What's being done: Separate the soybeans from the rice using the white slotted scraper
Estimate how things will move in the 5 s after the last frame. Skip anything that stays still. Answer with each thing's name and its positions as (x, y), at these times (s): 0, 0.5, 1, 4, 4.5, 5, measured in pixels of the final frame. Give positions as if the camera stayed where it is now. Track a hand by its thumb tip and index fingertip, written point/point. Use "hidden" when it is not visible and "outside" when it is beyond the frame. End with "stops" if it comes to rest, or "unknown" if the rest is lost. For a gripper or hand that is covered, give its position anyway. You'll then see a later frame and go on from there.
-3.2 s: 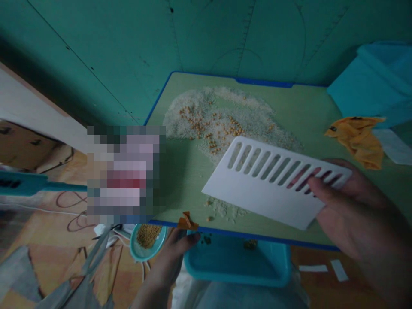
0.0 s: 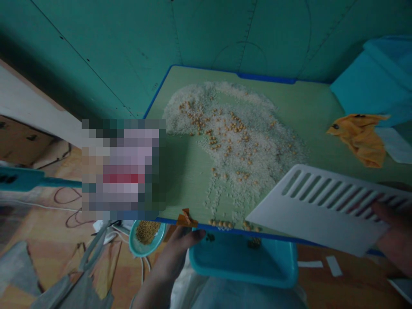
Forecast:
white slotted scraper: hidden (317, 221) (297, 210) hidden (347, 199) (342, 207)
shallow blue plastic tray: (243, 258) (244, 260) (232, 256) (254, 259) (262, 261) (259, 259)
left hand: (202, 230)/(204, 219) (202, 230)/(204, 217) (191, 230)/(193, 220) (217, 227)/(215, 216) (222, 228)/(220, 219) (217, 228)/(215, 215)

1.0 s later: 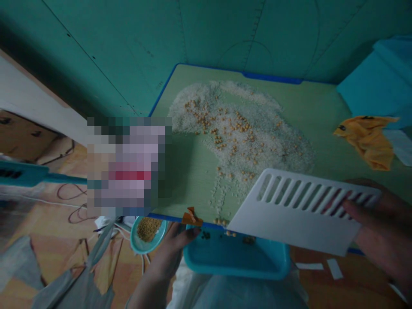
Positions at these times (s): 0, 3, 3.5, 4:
white slotted scraper: (303, 210) hidden (354, 201) (348, 209)
shallow blue plastic tray: (236, 255) (258, 259) (266, 261) (263, 258)
left hand: (195, 228)/(197, 219) (220, 226)/(218, 215) (226, 227)/(223, 218) (221, 227)/(218, 214)

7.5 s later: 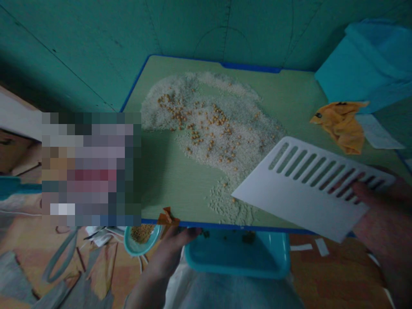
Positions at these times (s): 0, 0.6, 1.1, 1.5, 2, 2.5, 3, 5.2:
white slotted scraper: (311, 186) (301, 189) (298, 202) (296, 205) (294, 167) (283, 179) (284, 179) (266, 212)
shallow blue plastic tray: (237, 252) (232, 250) (231, 250) (230, 250) (228, 250) (227, 248) (225, 247) (221, 249)
left hand: (196, 228)/(196, 215) (191, 227)/(192, 212) (191, 227)/(192, 218) (191, 227)/(193, 218) (188, 227)/(189, 214) (186, 227)/(189, 212) (187, 227)/(188, 209) (181, 226)/(182, 215)
right hand: (334, 183)/(339, 172) (336, 185)/(340, 175) (326, 190)/(334, 179) (324, 199)/(331, 185) (322, 166)/(334, 154) (311, 172)/(320, 161) (310, 173)/(320, 162) (299, 227)/(305, 212)

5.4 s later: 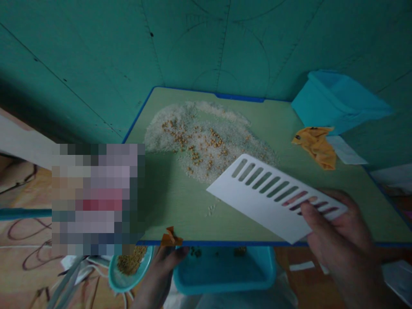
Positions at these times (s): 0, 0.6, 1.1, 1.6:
white slotted scraper: (272, 196) (307, 162) (283, 147) (276, 173)
right hand: (301, 204)/(305, 196) (323, 165)/(331, 157) (305, 147)/(317, 138) (300, 171)/(303, 162)

